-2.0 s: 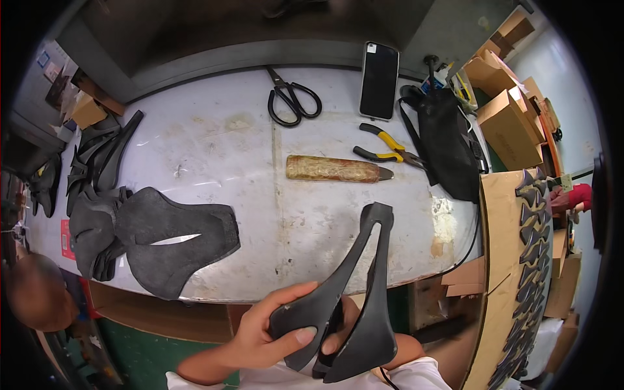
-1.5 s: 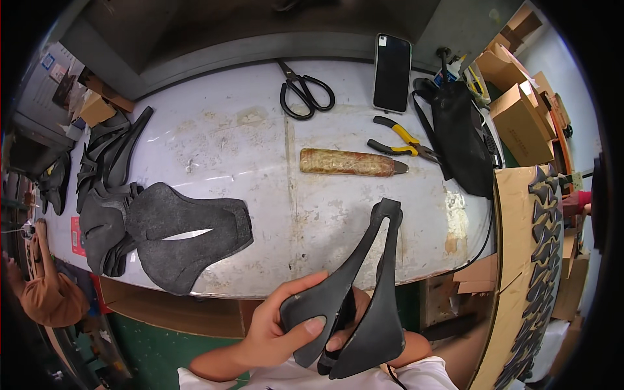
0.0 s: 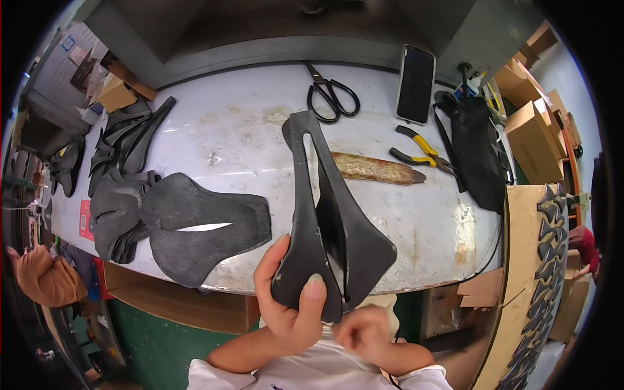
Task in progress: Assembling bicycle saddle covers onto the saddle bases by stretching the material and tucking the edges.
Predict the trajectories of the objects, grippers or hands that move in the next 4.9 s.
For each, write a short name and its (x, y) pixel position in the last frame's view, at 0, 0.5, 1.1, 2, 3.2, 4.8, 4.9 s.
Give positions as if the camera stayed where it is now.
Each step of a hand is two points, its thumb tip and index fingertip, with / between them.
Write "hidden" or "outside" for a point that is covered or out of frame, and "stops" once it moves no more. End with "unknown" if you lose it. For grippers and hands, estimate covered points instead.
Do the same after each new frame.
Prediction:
black saddle with cover: (327, 234) (325, 221) (370, 255) (288, 267) (290, 280) (276, 305) (275, 304)
left hand: (314, 284)/(275, 240) (321, 274)/(289, 233) (330, 302)/(315, 264) (325, 319)/(334, 262) (331, 338)/(338, 332) (283, 250)/(328, 266) (279, 247)/(330, 269)
right hand: (361, 326)/(341, 322) (313, 359)/(334, 296) (381, 334)/(405, 324) (340, 282)/(347, 284) (338, 315)/(323, 321) (337, 291)/(351, 298) (336, 289)/(351, 297)

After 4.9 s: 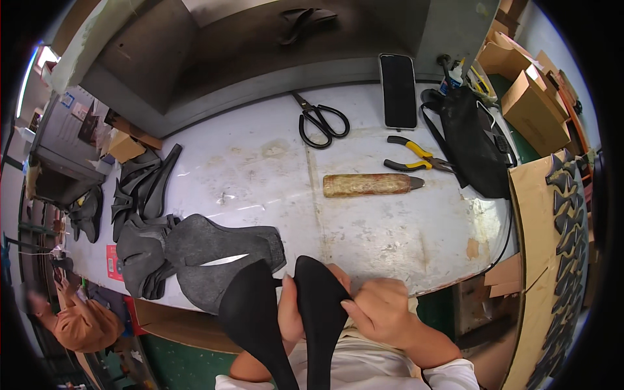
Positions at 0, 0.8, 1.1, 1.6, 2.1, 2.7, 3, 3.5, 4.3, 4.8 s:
black saddle with cover: (291, 322) (305, 331) (319, 334) (322, 342) (317, 323) (327, 275) (266, 258) (267, 260) (356, 336) (348, 328)
left hand: (286, 272)/(337, 285) (305, 294)/(337, 277) (334, 306)/(344, 281) (331, 305)/(336, 300) (303, 298)/(324, 290) (349, 336)/(366, 305) (326, 300)/(326, 275) (315, 307)/(315, 274) (349, 288)/(350, 304) (355, 291)/(353, 284)
right hand: (346, 303)/(362, 308) (344, 289)/(355, 293) (360, 285)/(361, 297) (342, 285)/(346, 303) (362, 331)/(359, 344) (365, 316)/(370, 311) (372, 316)/(374, 293) (358, 316)/(378, 286) (371, 293)/(381, 266) (372, 284)/(377, 280)

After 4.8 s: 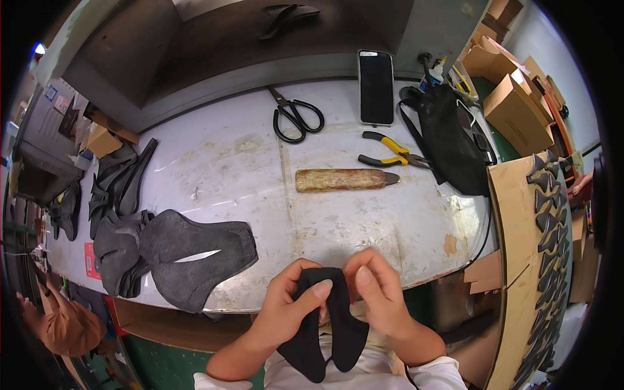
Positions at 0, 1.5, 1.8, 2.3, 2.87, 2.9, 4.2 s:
black saddle with cover: (324, 325) (205, 53) (198, 52) stops
black saddle with cover: (287, 19) (287, 19) (287, 19) (249, 145) (326, 364) (327, 365) (337, 354)
left hand: (328, 287)/(327, 280) (237, 55)/(229, 54) (283, 47)/(271, 37) (218, 114)/(175, 97) (359, 351)/(358, 330) (358, 353)/(356, 333) (315, 314)/(320, 296)
right hand: (346, 279)/(351, 275) (397, 265)/(394, 263) (392, 267)/(393, 267) (395, 255)/(392, 256) (356, 351)/(370, 336) (357, 353)/(371, 341) (334, 321)/(352, 325)

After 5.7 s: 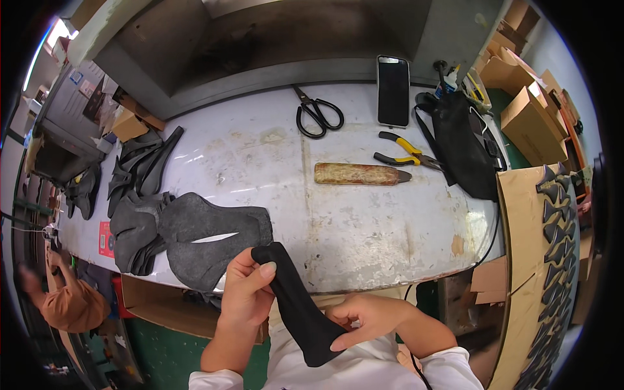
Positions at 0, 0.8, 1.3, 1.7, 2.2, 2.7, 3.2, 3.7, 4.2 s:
black saddle with cover: (300, 310) (319, 306) (313, 337) (321, 335) (296, 293) (298, 299) (311, 270) (282, 295) (276, 319)
left hand: (271, 268)/(272, 257) (312, 285)/(316, 283) (333, 279)/(327, 292) (336, 285)/(328, 301) (319, 290)/(316, 288) (284, 259)/(286, 264) (346, 324)/(345, 322) (313, 312)/(307, 283) (314, 324)/(307, 300)
right hand: (330, 338)/(347, 334) (328, 303)/(329, 288) (356, 295)/(341, 283) (356, 281)/(346, 270) (337, 312)/(331, 280) (335, 306)/(316, 278) (336, 281)/(321, 256) (347, 281)/(350, 236) (335, 295)/(344, 298)

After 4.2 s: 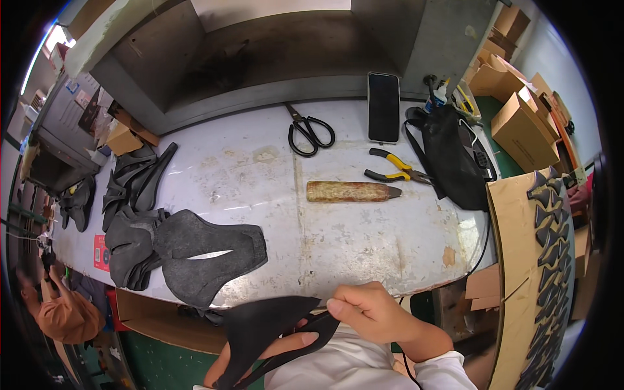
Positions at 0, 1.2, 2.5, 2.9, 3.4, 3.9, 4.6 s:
black saddle with cover: (273, 334) (286, 329) (290, 326) (295, 318) (304, 309) (346, 317) (355, 306)
left hand: (310, 338)/(303, 314) (313, 325)/(318, 312) (313, 309)/(320, 302) (311, 290)/(323, 293) (309, 278)/(326, 278) (269, 286)/(297, 286) (344, 303)/(330, 296)
right hand: (330, 310)/(339, 313) (340, 302)/(338, 312) (342, 300)/(344, 314) (349, 301)/(357, 318) (359, 283)/(345, 309) (400, 301)/(385, 307) (343, 323)/(356, 284)

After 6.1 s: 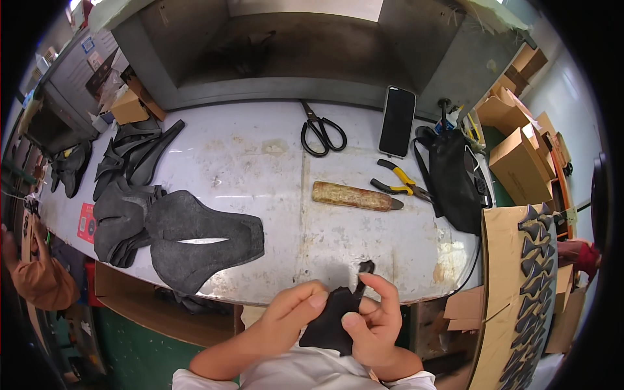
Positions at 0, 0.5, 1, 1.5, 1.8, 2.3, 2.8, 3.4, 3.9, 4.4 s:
black saddle with cover: (336, 317) (335, 317) (338, 308) (344, 297) (366, 300) (324, 242) (198, 302) hidden hidden hidden
bare black saddle base: hidden hidden hidden hidden hidden hidden hidden (537, 228) (534, 224) (463, 143)
left hand: (319, 298)/(315, 316) (319, 293)/(315, 311) (307, 278)/(323, 301) (346, 301)/(340, 291) (298, 280)/(313, 288) (285, 264)/(307, 295) (290, 264)/(312, 278) (317, 273)/(318, 282) (314, 270)/(312, 280) (300, 261)/(309, 264)
right hand: (344, 317)/(361, 273) (343, 313)/(356, 257) (355, 288)/(367, 247) (363, 270)/(364, 240) (438, 261)/(401, 263) (369, 320)/(356, 269) (294, 343)/(289, 323) (523, 239)/(523, 237) (538, 213)/(530, 214) (460, 218)/(460, 228)

